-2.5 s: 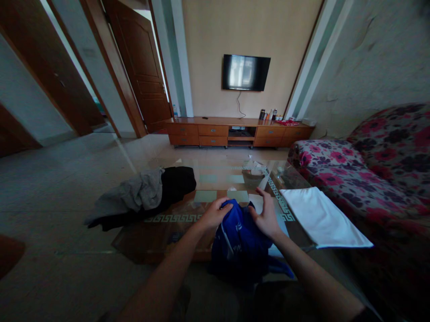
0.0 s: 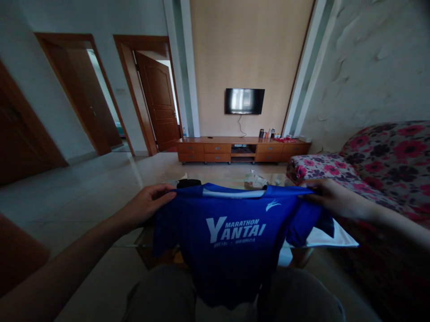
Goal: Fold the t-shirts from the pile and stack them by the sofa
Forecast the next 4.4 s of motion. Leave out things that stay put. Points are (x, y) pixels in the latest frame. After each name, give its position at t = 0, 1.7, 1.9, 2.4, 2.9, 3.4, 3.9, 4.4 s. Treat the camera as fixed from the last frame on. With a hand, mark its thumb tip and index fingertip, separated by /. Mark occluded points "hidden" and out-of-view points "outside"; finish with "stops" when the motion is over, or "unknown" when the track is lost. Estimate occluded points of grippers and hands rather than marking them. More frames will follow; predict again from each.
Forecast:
blue marathon t-shirt: (234, 237) (237, 251) (233, 236) (232, 222) (239, 209) (237, 204) (236, 211) (236, 210)
left hand: (179, 194)/(181, 197) (169, 213)/(172, 214) (158, 185)/(165, 184) (150, 176)/(155, 181) (165, 165)/(161, 174) (205, 168)/(200, 176) (210, 181)/(205, 180) (220, 183)/(219, 180)
right hand: (303, 197)/(305, 196) (317, 214)/(314, 214) (328, 190)/(311, 184) (349, 178)/(333, 172) (343, 166)/(337, 164) (277, 168)/(281, 171) (264, 182)/(270, 182) (247, 184)/(247, 180)

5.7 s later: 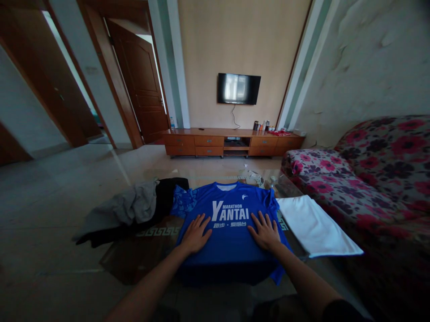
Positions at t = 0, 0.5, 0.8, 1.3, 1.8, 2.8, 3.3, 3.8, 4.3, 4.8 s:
left hand: (212, 229)/(211, 218) (181, 204)/(167, 206) unknown
right hand: (249, 226)/(253, 214) (244, 217)/(248, 209) (245, 217)/(248, 211) (247, 218)/(249, 211) (247, 218)/(249, 211) (248, 216)/(249, 213) (274, 206)/(280, 205) (275, 204)/(276, 207) (273, 204)/(276, 200) (251, 217)/(243, 212)

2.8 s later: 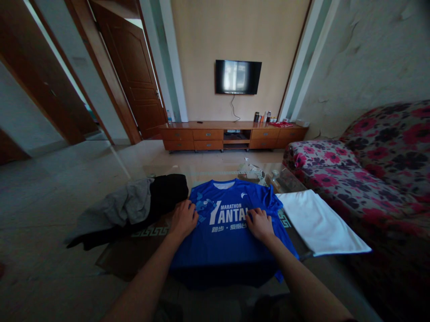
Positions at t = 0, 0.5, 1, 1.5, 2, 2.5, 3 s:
left hand: (196, 213)/(197, 210) (199, 221)/(199, 208) (199, 222)/(198, 208) (200, 222)/(198, 208) (200, 221)/(198, 208) stops
right hand: (248, 215)/(249, 212) (276, 204)/(282, 202) (278, 202)/(278, 205) (275, 202)/(278, 197) (252, 216)/(243, 211) (255, 219)/(246, 214) (255, 215)/(257, 203)

